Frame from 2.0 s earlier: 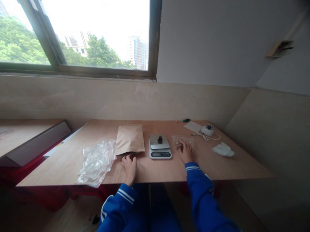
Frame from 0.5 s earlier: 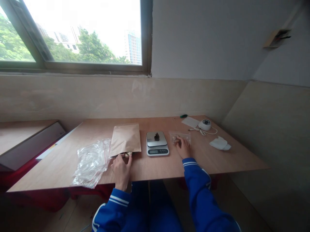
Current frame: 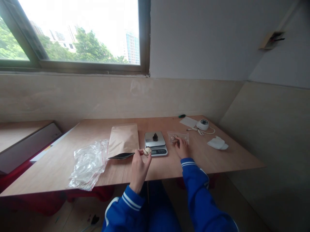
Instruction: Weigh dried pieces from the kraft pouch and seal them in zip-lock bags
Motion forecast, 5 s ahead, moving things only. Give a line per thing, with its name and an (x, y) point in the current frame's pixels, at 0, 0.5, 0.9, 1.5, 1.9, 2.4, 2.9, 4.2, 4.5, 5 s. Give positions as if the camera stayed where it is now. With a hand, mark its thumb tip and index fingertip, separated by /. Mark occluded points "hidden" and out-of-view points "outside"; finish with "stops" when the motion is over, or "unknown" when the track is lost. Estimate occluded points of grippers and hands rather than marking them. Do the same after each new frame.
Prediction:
pale dried piece: (148, 151) (151, 141) stops
left hand: (148, 154)/(144, 153) (152, 146)/(150, 140) (127, 162)/(127, 155) (126, 156)/(127, 152) (130, 154)/(130, 153) (128, 157)/(127, 150) (129, 153)/(125, 152) (162, 145)/(161, 144) (163, 142)/(164, 141) (135, 155)/(135, 150)

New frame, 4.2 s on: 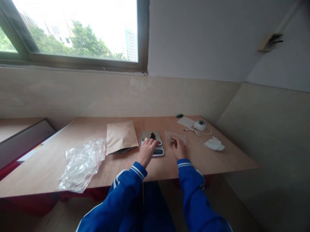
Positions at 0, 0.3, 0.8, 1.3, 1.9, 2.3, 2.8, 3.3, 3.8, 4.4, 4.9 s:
left hand: (158, 145)/(157, 144) (159, 143)/(161, 141) (130, 156)/(131, 150) (125, 152)/(123, 151) (125, 151)/(126, 151) (124, 151)/(124, 150) (126, 158)/(126, 155) (145, 135)/(144, 134) (138, 139)/(141, 139) (124, 162)/(127, 157) (126, 159)/(127, 155)

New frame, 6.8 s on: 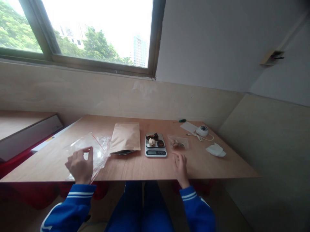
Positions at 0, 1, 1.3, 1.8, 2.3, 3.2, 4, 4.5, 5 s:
pale dried piece: (152, 142) (152, 142) (152, 142) (152, 142) (153, 142) (140, 154) (140, 154) (140, 155) (138, 160)
round dark brown dried slice: (160, 144) (160, 144) (161, 144) (140, 150) (143, 151) (143, 151) (144, 151) (144, 152) hidden
dark dried chunk: (156, 137) (156, 137) (156, 137) (156, 137) (156, 137) (155, 137) (155, 138) (142, 142) (145, 153)
long brown dried slice: (150, 137) (150, 137) (150, 137) (150, 137) (150, 137) (150, 137) (157, 135) (144, 138) (144, 146)
clear zip-lock bag with red seal: (88, 152) (139, 147) (140, 146) (140, 147) (140, 147) (140, 148) stops
left hand: (94, 149)/(92, 150) (134, 149)/(131, 151) (134, 150)/(131, 150) (134, 150)/(132, 149) (133, 149)/(132, 149) (134, 149)/(132, 148) (134, 148)/(132, 147) (134, 148)/(132, 147) (131, 149)/(130, 149)
right hand: (174, 157)/(173, 153) (165, 144)/(163, 140) (164, 144)/(162, 143) (149, 138)/(146, 136) (153, 144)/(151, 141) (152, 138)/(152, 131) (156, 134)/(154, 133) (144, 138)/(142, 136) (151, 137)/(146, 133)

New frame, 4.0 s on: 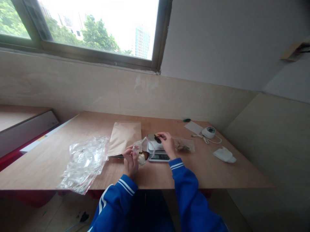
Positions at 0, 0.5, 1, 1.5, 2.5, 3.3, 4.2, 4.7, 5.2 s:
pale dried piece: (141, 159) (141, 160) (139, 166) (137, 174) hidden hidden hidden hidden hidden
dark dried chunk: (158, 140) (144, 145) (146, 158) hidden hidden hidden hidden hidden hidden
long brown dried slice: (160, 137) (146, 142) (145, 150) (149, 168) hidden hidden hidden hidden hidden
clear zip-lock bag with red seal: (141, 153) (141, 153) (142, 155) (144, 168) (150, 170) (151, 169) (151, 167) (149, 169) (156, 170)
left hand: (134, 153)/(132, 152) (134, 152)/(132, 151) (131, 154)/(130, 153) (142, 155)/(141, 156) (134, 165)/(142, 160) (144, 157)/(144, 159) (141, 152)/(141, 157) (136, 156)/(137, 158) (138, 159)/(141, 158)
right hand: (159, 136)/(157, 135) (146, 142)/(144, 140) (154, 141)/(149, 136) (157, 155)/(153, 155) (169, 158)/(166, 161) (166, 158)/(163, 160) (167, 159)/(164, 163) (165, 160)/(163, 159) (175, 164)/(172, 163)

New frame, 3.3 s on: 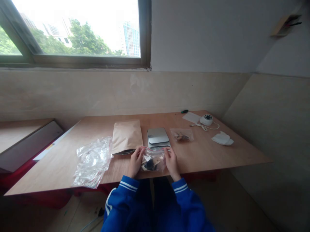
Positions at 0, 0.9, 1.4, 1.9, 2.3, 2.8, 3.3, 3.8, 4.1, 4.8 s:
clear zip-lock bag with red seal: (154, 160) (152, 158) (151, 160) (156, 159) (155, 167) (153, 173) (151, 173) (151, 173) (148, 172) (149, 172)
left hand: (145, 150)/(146, 152) (142, 146)/(143, 150) (138, 151)/(139, 152) (139, 151)/(142, 151) (133, 158)/(136, 159) (131, 162)/(133, 165) (127, 163)/(129, 164) (134, 162)/(134, 158) (130, 162)/(131, 158) (130, 164)/(131, 165)
right hand: (166, 149)/(164, 151) (167, 149)/(165, 154) (165, 150)/(164, 151) (172, 151)/(169, 151) (177, 155)/(174, 156) (178, 159)/(174, 160) (174, 162)/(172, 164) (173, 159)/(169, 160) (166, 160)/(163, 154) (166, 161)/(165, 163)

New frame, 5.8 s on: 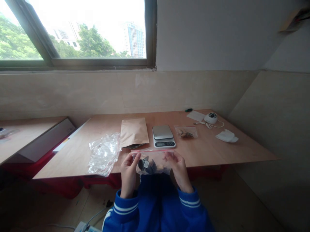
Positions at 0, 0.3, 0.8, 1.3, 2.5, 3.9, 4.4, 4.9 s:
left hand: (139, 154)/(140, 154) (140, 155)/(142, 157) (142, 156)/(142, 157) (140, 156)/(141, 153) (144, 156)/(143, 157) (147, 159)/(147, 160) (149, 161)/(148, 162) (149, 160)/(148, 161)
right hand: (166, 153)/(164, 156) (167, 153)/(166, 155) (168, 154)/(168, 156) (165, 155)/(165, 153) (164, 155)/(163, 155) (161, 158)/(161, 160) (160, 158)/(158, 159) (157, 158)/(158, 160)

